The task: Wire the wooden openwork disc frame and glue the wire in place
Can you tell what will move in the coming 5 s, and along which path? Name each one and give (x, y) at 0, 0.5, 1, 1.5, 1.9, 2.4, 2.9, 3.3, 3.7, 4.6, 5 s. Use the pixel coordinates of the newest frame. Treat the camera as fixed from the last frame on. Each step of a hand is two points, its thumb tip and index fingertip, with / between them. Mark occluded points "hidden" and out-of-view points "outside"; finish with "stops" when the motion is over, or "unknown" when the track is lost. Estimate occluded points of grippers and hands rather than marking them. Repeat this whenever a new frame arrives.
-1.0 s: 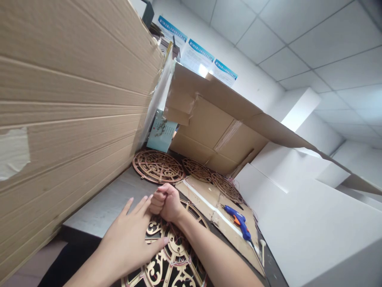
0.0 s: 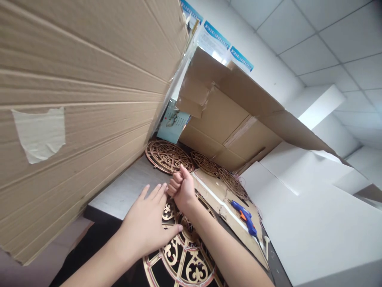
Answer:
right hand: (180, 166)/(183, 184) (188, 171)/(185, 187) (178, 167)/(179, 186) (177, 167)/(179, 187) (177, 166)/(178, 186) (180, 166)/(181, 185) (177, 167)/(180, 186) (182, 169)/(184, 186) (168, 169)/(178, 183) (182, 171)/(187, 186) (177, 171)/(183, 185)

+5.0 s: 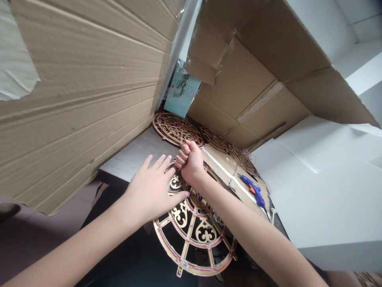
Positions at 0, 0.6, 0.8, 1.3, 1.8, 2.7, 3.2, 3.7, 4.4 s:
right hand: (185, 141)/(192, 155) (184, 141)/(193, 155) (193, 143)/(196, 158) (191, 144)/(194, 159) (184, 143)/(192, 156) (190, 144)/(195, 158) (184, 143)/(191, 158) (185, 143)/(193, 158) (182, 145)/(190, 160)

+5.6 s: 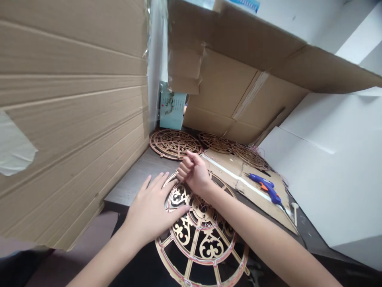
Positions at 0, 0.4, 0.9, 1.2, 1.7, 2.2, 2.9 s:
wooden openwork disc frame with red wire: (201, 214) (203, 207) (206, 212) (202, 198) (204, 198) (202, 202) (204, 203)
left hand: (187, 206)/(178, 179) (184, 201)/(182, 186) (182, 200)/(187, 187) (181, 191)/(181, 180) (179, 191)/(187, 175) (189, 187)/(185, 177) (188, 188)/(187, 177)
right hand: (187, 150)/(196, 167) (193, 166)/(206, 178) (198, 172)/(196, 173) (201, 163)/(201, 164) (193, 178)/(188, 177) (190, 178)/(187, 178) (195, 178)/(190, 180)

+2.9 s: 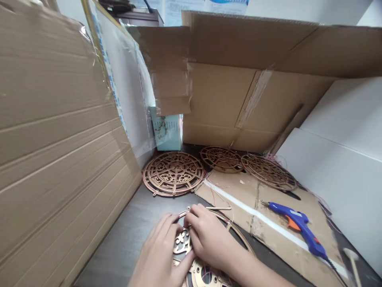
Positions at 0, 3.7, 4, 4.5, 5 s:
wooden openwork disc frame with red wire: (207, 273) hidden hidden (188, 253) (182, 250)
blue hot glue gun: (295, 220) hidden (274, 215) (283, 217) (292, 218)
thin wooden stick: (219, 209) (219, 209) (219, 209) (219, 209) (211, 187)

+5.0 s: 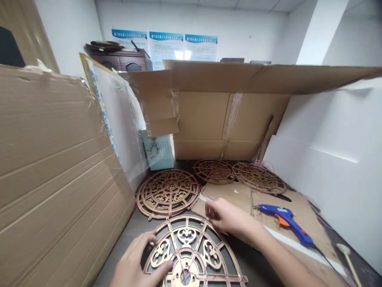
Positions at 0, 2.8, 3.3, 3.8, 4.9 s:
wooden openwork disc frame with red wire: (185, 276) hidden hidden (196, 283) outside
thin wooden stick: (207, 200) outside outside outside outside
right hand: (216, 218)/(210, 217) outside outside outside outside

